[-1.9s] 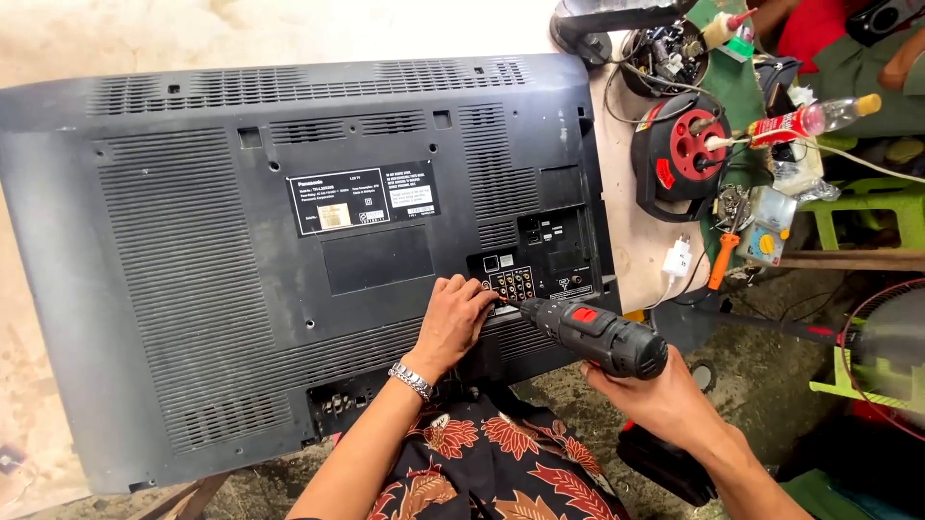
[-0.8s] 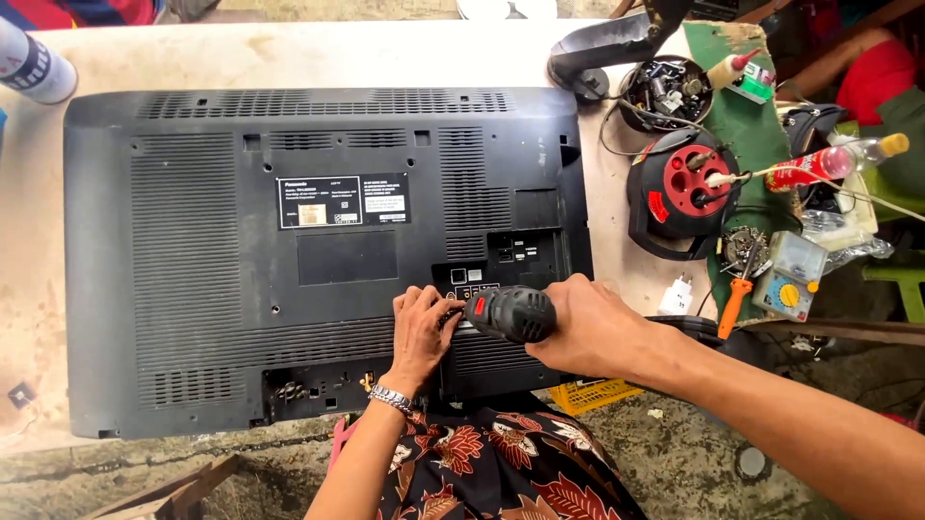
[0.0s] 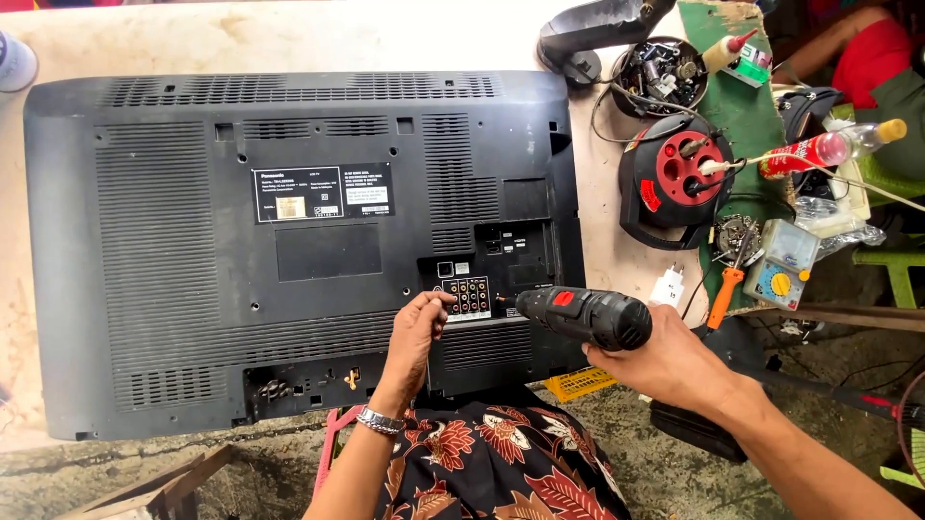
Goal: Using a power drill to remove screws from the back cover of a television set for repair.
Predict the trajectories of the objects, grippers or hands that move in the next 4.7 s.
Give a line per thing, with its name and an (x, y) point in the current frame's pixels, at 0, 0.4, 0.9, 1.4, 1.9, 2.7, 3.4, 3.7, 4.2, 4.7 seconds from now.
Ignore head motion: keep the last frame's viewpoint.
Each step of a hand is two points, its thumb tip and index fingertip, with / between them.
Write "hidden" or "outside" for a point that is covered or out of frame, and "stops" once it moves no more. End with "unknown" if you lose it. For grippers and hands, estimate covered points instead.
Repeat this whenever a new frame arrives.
black and red cordless drill: (590, 318) (591, 317) (589, 318) (576, 312) (575, 305) (572, 294) (552, 291) (537, 286) (540, 280) (699, 347)
left hand: (439, 305)/(453, 302) (456, 302)/(473, 298) (455, 303)/(472, 299) (488, 307)/(493, 293) (497, 306)/(499, 298) (432, 285)/(446, 283) (431, 287)/(449, 281) (433, 289)/(450, 283) (477, 289)/(481, 278) (475, 266)/(478, 268)
right hand: (594, 352)/(607, 358) (595, 355)/(603, 353) (594, 353)/(602, 352) (588, 350)/(594, 348) (588, 341)/(596, 342) (576, 325)/(592, 339) (555, 315)/(566, 324) (547, 312)/(567, 313) (551, 305)/(568, 315) (685, 380)/(687, 382)

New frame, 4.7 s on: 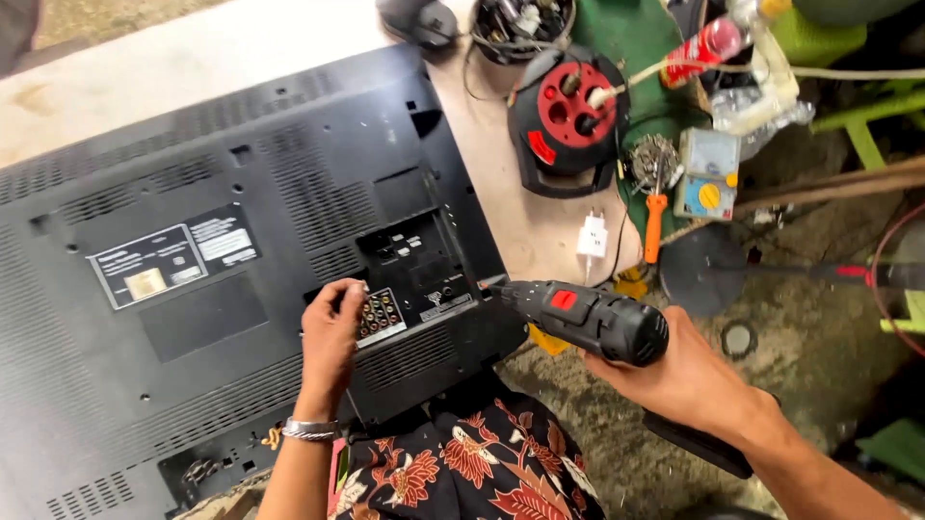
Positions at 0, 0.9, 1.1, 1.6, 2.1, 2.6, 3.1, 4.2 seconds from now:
black and red cordless drill: (593, 321) (584, 328) (559, 326) (546, 322) (557, 316) (556, 317) (571, 314) (644, 389)
left hand: (360, 289)/(367, 289) (403, 293)/(423, 292) (463, 252)/(478, 255) (555, 231)/(562, 238) (403, 287)/(428, 267) (410, 319)/(427, 302) (440, 314)/(452, 297) (555, 222)/(556, 213)
right hand: (584, 362)/(588, 362) (585, 368)/(590, 356) (583, 364)/(577, 352) (576, 361)/(565, 345) (580, 347)/(591, 352) (588, 359)/(584, 348) (592, 357)/(586, 335) (630, 433)/(626, 391)

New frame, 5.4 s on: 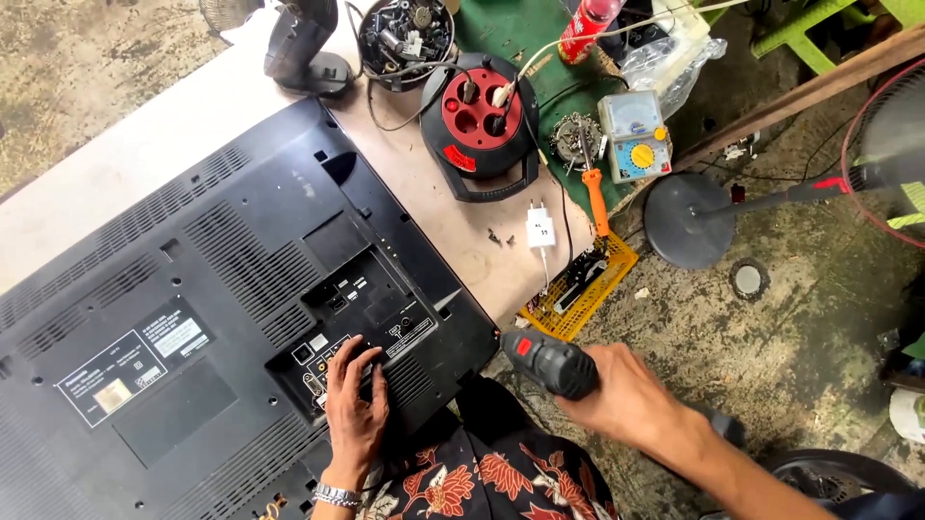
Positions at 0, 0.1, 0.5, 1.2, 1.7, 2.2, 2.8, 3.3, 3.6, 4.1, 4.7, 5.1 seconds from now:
black and red cordless drill: (552, 364) (548, 356) (548, 360) (549, 381) (596, 382) (649, 411) (620, 440) (586, 447) (572, 443) (527, 437) (506, 447) (507, 446)
left hand: (379, 371)/(377, 351) (379, 370)/(377, 351) (505, 384)/(509, 325) (497, 361)/(489, 340) (502, 335)/(495, 334) (503, 333)/(503, 325) (505, 223)/(500, 230) (399, 398)/(390, 379) (459, 400)/(422, 352) (459, 388)/(428, 347) (463, 394)/(466, 381) (459, 390)/(465, 382)
right hand: (577, 401)/(565, 377) (571, 395)/(563, 360) (572, 403)/(565, 365) (567, 425)/(560, 387) (595, 428)/(595, 397) (623, 429)/(635, 403) (624, 495)/(620, 466) (582, 489)/(614, 491) (566, 487)/(583, 483) (556, 469)/(560, 467) (533, 478)/(535, 458) (530, 470)/(520, 451)

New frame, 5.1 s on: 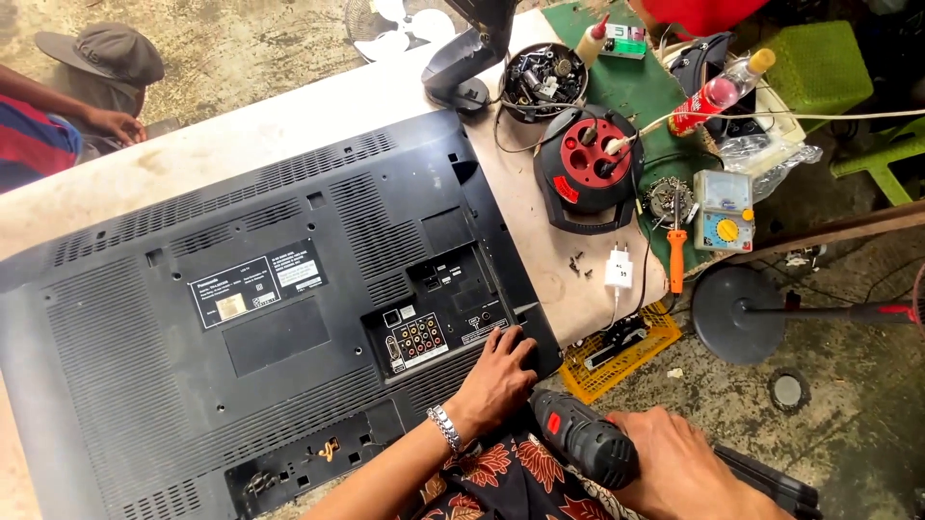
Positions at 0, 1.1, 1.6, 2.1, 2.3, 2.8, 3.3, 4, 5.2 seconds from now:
black and red cordless drill: (585, 441) (688, 474) (653, 397) (607, 297) (603, 248) (576, 233) (565, 230) (547, 214) (551, 214)
left hand: (526, 391)/(531, 386) (565, 348)/(557, 344) (574, 299)/(571, 284) (389, 306)/(377, 283) (365, 313)/(335, 282) (360, 316)/(328, 284) (360, 315)/(328, 284) (360, 319)/(323, 289) (505, 236)/(508, 224)
right hand: (608, 465)/(594, 450) (746, 492)/(740, 512) unknown

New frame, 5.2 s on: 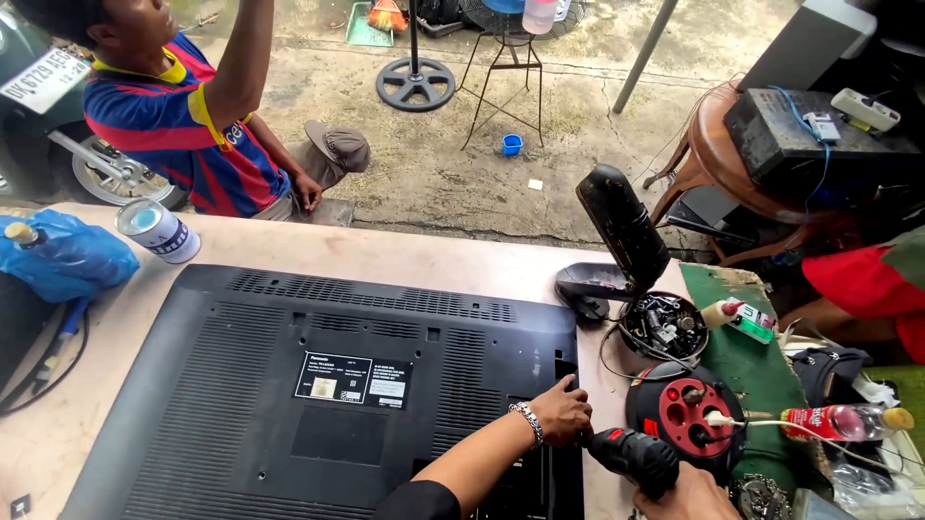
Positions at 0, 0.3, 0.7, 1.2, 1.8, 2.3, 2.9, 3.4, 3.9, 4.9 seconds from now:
black and red cordless drill: (636, 456) (638, 462) hidden hidden hidden (720, 504) (643, 382) (618, 340) (605, 333) (610, 339)
left hand: (577, 444)/(584, 432) (579, 442)/(589, 435) (578, 446)/(578, 446) (576, 432)/(584, 432) (628, 509)/(635, 502) (534, 367)/(533, 329) (513, 359)/(507, 314) (512, 361)/(505, 317) (540, 362)/(541, 327) (560, 357)/(564, 342)

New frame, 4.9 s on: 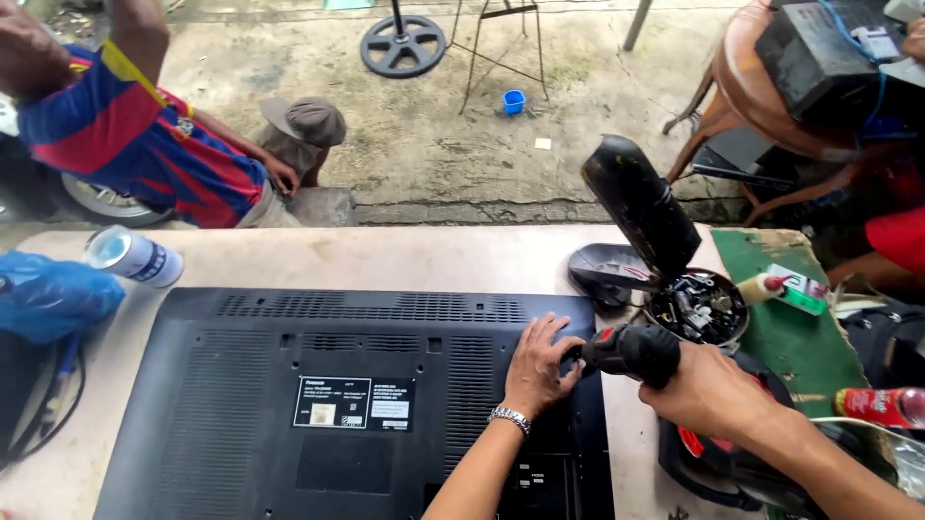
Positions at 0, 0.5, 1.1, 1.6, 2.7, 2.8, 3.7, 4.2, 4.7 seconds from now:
black and red cordless drill: (633, 352) (631, 353) (692, 349) (681, 345) (645, 322) (646, 322) (639, 322) (641, 327) (769, 414)
left hand: (577, 363)/(580, 346) (578, 367)/(579, 342) (589, 343)/(596, 332) (558, 312)/(560, 309) (561, 312)/(561, 311) (559, 313)/(560, 310) (557, 314)/(558, 313) (538, 369)/(540, 358) (570, 409)/(575, 398)
right hand: (652, 390)/(663, 388) (637, 383)/(664, 391) (700, 385)/(710, 395) (682, 372)/(701, 385) (656, 353)/(674, 364) (660, 353)/(677, 356) (651, 355)/(672, 355) (660, 365)/(668, 354) (757, 462)/(750, 442)

